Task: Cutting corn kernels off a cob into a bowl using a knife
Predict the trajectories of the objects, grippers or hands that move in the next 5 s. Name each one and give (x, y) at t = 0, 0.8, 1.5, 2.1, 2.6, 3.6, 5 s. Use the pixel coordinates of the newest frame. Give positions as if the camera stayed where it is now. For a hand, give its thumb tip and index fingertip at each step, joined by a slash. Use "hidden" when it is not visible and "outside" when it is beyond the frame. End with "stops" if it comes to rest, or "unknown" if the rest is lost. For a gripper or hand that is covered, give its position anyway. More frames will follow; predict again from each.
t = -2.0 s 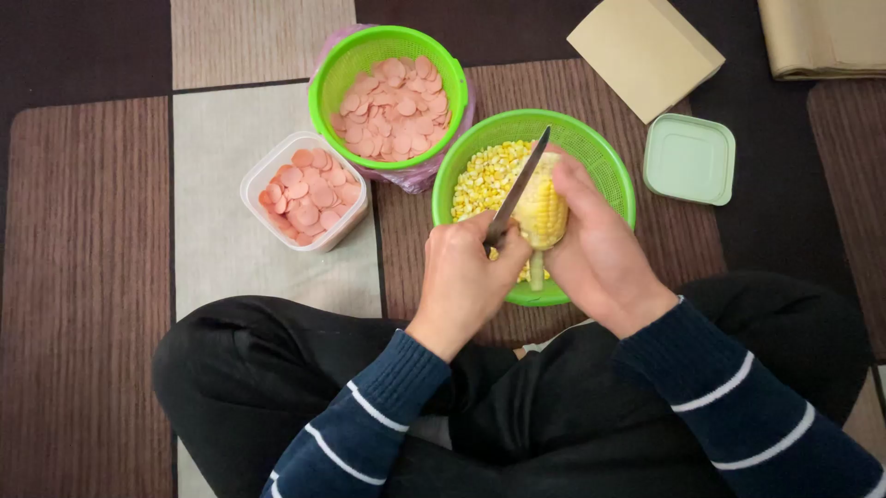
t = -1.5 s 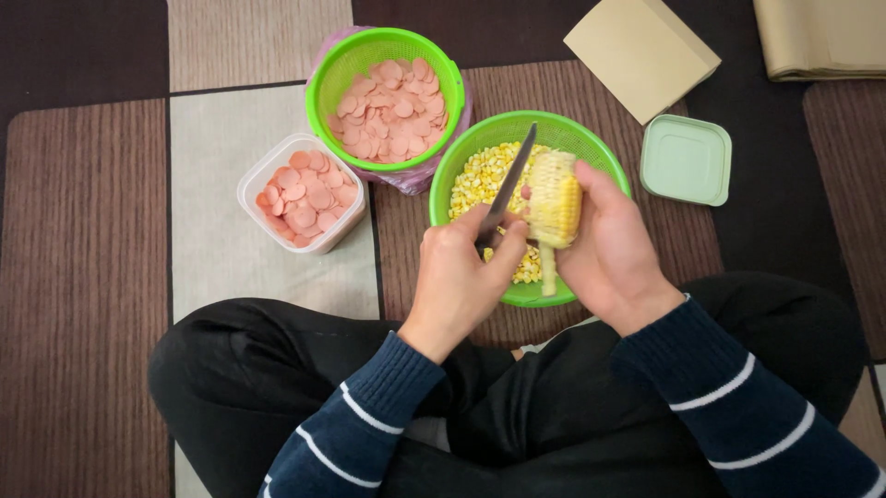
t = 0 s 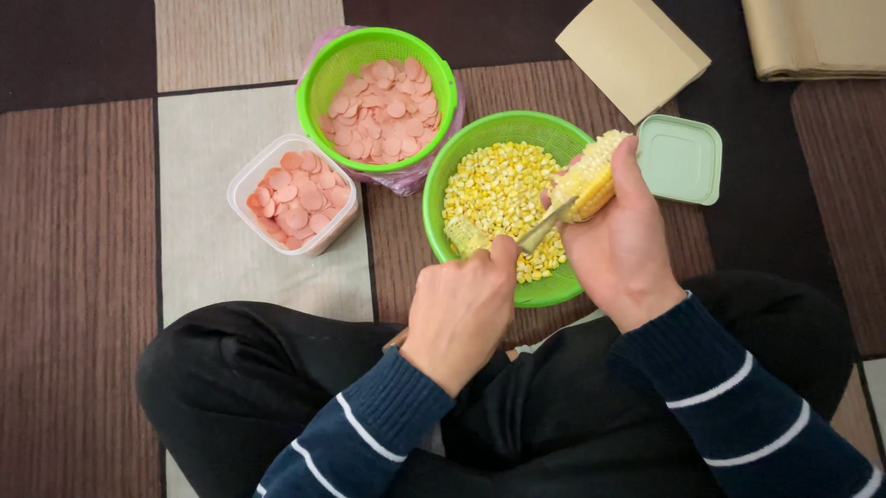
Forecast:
kitchen knife with wooden handle: (523, 243) (508, 234) (507, 232) (501, 213) (487, 215) (496, 232) (500, 236)
partly stripped corn cob: (586, 181) (577, 185) (577, 186) (551, 206) (562, 204) (570, 206) (561, 207)
left hand: (492, 271)/(497, 274) (486, 260)/(490, 268) (495, 256)/(487, 262) (527, 228)/(510, 230) (505, 229)/(484, 240) (488, 244)/(474, 244) (471, 261)/(478, 243)
right hand: (632, 140)/(598, 150) (605, 150)/(573, 162) (602, 147)/(583, 160) (558, 169)/(536, 167) (593, 165)/(564, 166) (569, 155)/(536, 161) (567, 168)/(536, 168)

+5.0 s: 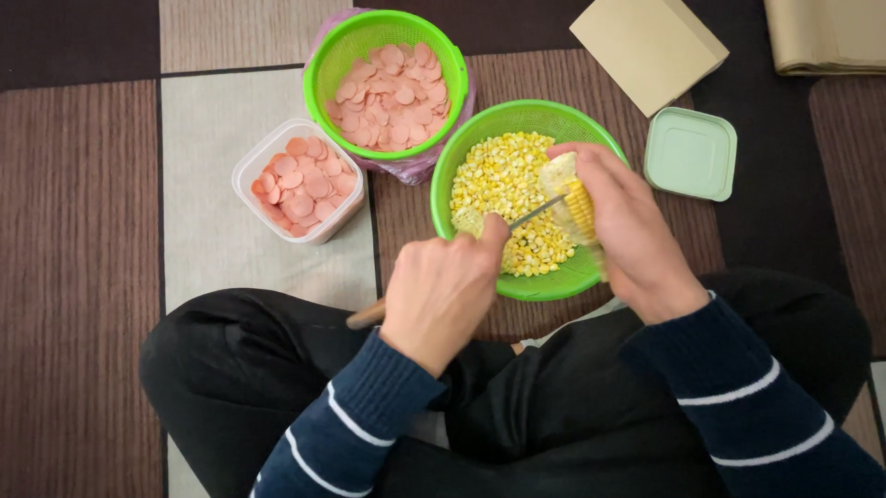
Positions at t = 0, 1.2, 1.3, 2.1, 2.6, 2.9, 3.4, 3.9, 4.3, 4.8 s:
left hand: (478, 253)/(487, 235) (497, 238)/(481, 240) (487, 241)/(475, 238) (485, 259)/(490, 222) (493, 239)/(478, 250) (507, 239)/(481, 251) (510, 249)/(484, 252) (508, 247)/(486, 248) (481, 256)/(487, 250) (491, 258)/(491, 253)
right hand: (580, 160)/(549, 160) (589, 149)/(557, 140) (582, 153)/(549, 144) (582, 153)/(559, 152) (584, 155)/(560, 151) (583, 147)/(558, 160) (582, 154)/(554, 153) (583, 157)/(552, 152) (576, 162)/(549, 158) (588, 146)/(557, 144)

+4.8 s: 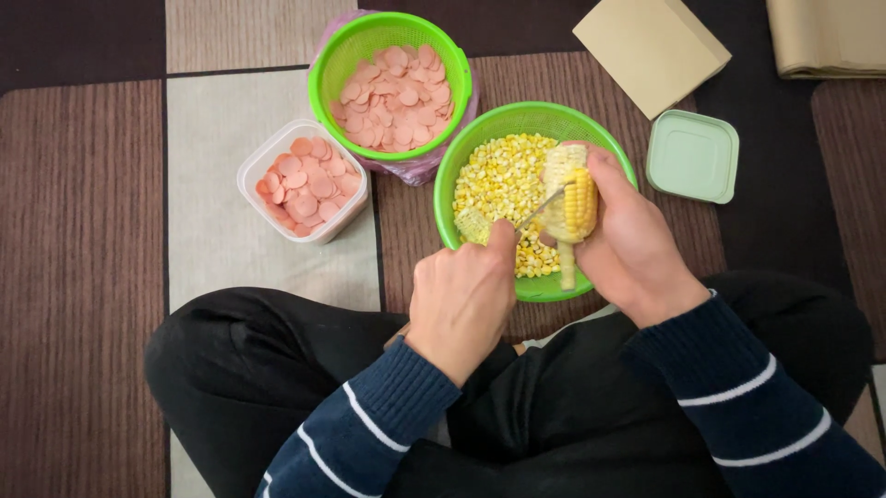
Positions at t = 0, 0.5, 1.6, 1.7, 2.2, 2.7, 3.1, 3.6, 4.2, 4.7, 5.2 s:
kitchen knife with wooden handle: (518, 228) (489, 218) (492, 213) (498, 215) (516, 230) (516, 228) (520, 229) (501, 231) (486, 213) (491, 212) (515, 224)
partly stripped corn cob: (569, 196) (547, 211) (548, 214) (561, 208) (587, 192) (581, 193) (575, 193) (583, 187) (530, 213) (538, 213) (582, 184)
left hand: (495, 259)/(494, 254) (531, 227)/(516, 222) (518, 219)/(520, 228) (516, 220)/(515, 222) (509, 244)/(501, 242) (492, 250)/(491, 252) (490, 260)/(498, 257) (507, 241)/(501, 237) (520, 233)/(493, 252) (510, 221)/(512, 234) (512, 237)/(511, 228)
right hand: (592, 148)/(561, 146) (555, 169)/(526, 167) (557, 174)/(526, 166) (583, 161)/(545, 165) (602, 138)/(568, 140) (595, 149)/(571, 138) (597, 150)/(574, 141) (614, 145)/(594, 131) (536, 184)/(512, 171) (549, 172)/(520, 158) (594, 142)/(569, 140)

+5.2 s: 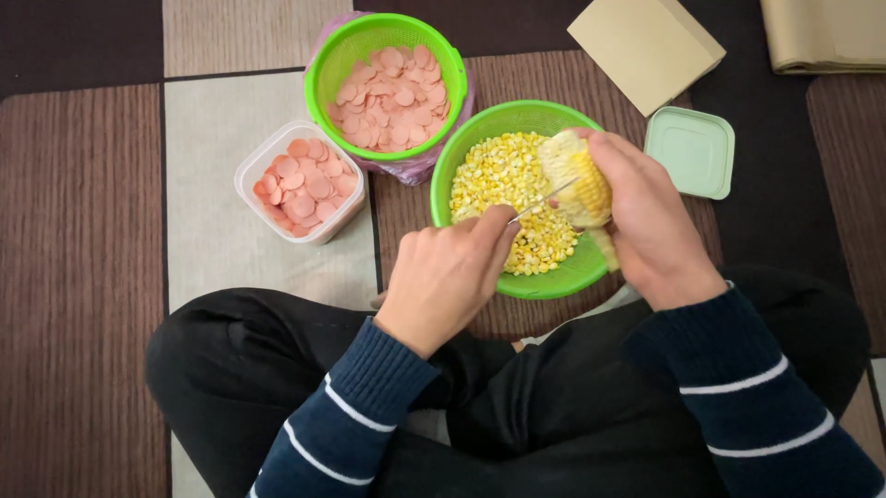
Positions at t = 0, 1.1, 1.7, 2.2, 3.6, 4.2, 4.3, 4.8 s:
kitchen knife with wooden handle: (511, 221) (516, 223) (476, 202) (480, 211) (508, 225) (509, 222) (508, 224) (516, 224)
partly stripped corn cob: (577, 181) (573, 181) (566, 180) (521, 206) (573, 175) stops
left hand: (508, 234)/(507, 225) (491, 252)/(491, 250) (504, 217)/(492, 211) (510, 230)/(485, 251) (512, 237)/(485, 241) (483, 244)/(482, 247) (482, 248)/(482, 249) (498, 249)/(492, 251)
right hand: (588, 139)/(564, 137) (597, 141)/(569, 131) (586, 144)/(561, 130) (528, 185)/(508, 163) (586, 131)/(555, 133) (584, 140)/(555, 136) (581, 143)/(555, 137) (593, 135)/(562, 138)

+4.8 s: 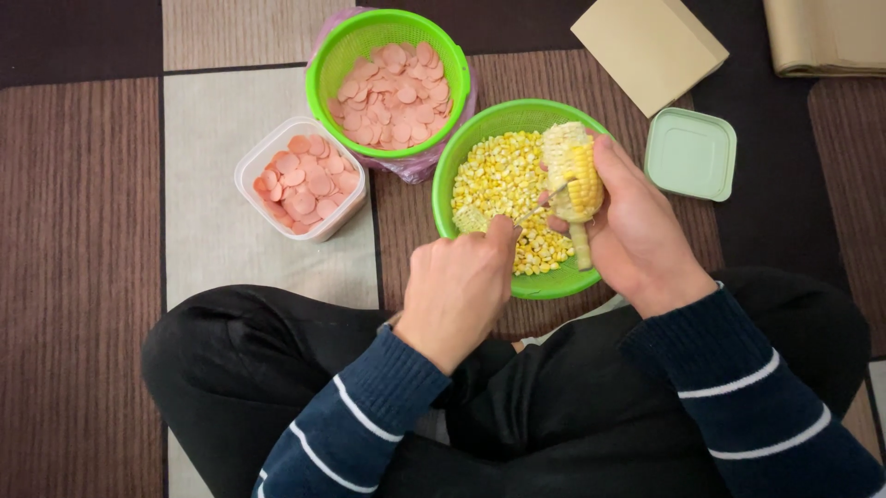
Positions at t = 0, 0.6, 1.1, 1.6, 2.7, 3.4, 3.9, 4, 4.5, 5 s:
kitchen knife with wooden handle: (518, 224) (482, 211) (494, 210) (497, 213) (516, 222) (522, 224) (489, 213) (488, 213) (497, 211) (494, 208)
partly stripped corn cob: (572, 174) (529, 201) (524, 206) (550, 193) (583, 172) (578, 171) (543, 193) (532, 199) (525, 204) (559, 186)
left hand: (500, 249)/(494, 251) (516, 216)/(500, 237) (505, 223)/(487, 236) (518, 218)/(513, 215) (508, 237)/(498, 239) (501, 255)/(501, 257) (529, 217)/(519, 212) (524, 222)/(512, 215) (504, 224)/(499, 236) (515, 218)/(510, 224)
right hand: (597, 135)/(566, 138) (540, 174)/(514, 150) (536, 176)/(507, 161) (572, 161)/(546, 160) (605, 131)/(581, 132) (606, 137)/(583, 140) (562, 151)/(534, 144) (553, 166)/(533, 152) (541, 170)/(520, 159) (586, 152)/(554, 158)

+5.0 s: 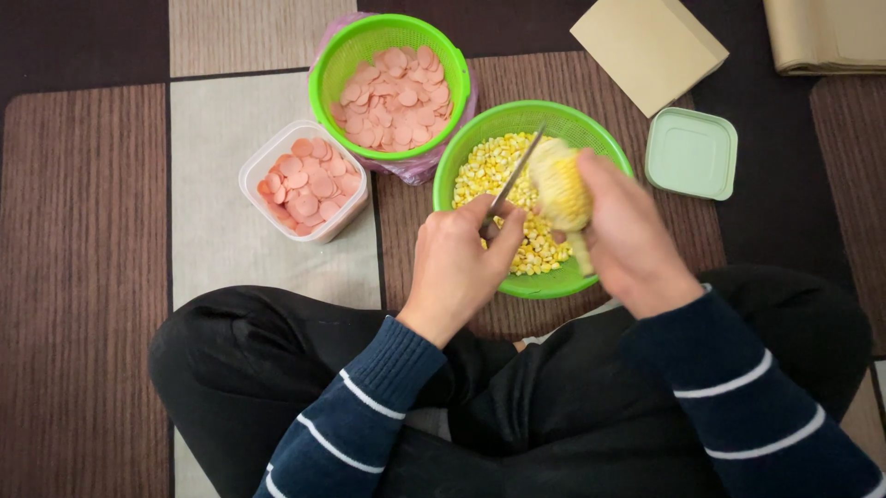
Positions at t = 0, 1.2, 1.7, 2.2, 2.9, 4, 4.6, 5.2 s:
kitchen knife with wooden handle: (494, 209) (513, 225) (520, 225) (490, 215) (496, 216) (517, 225) (524, 229) (488, 216)
partly stripped corn cob: (559, 187) (579, 178) (579, 172) (540, 191) (521, 205) (582, 169) (578, 164) (527, 191)
left hand: (515, 219)/(510, 224) (495, 243)/(493, 247) (510, 243)/(503, 250) (525, 226)/(513, 215) (502, 230)/(496, 235) (510, 240)/(503, 238) (519, 234)/(509, 253) (522, 222)/(509, 217)
right hand: (585, 153)/(554, 159) (593, 143)/(579, 134) (601, 144)/(581, 135) (556, 158)/(532, 145) (534, 182)/(518, 161) (599, 139)/(578, 130) (602, 139)/(578, 130) (539, 170)/(530, 142)

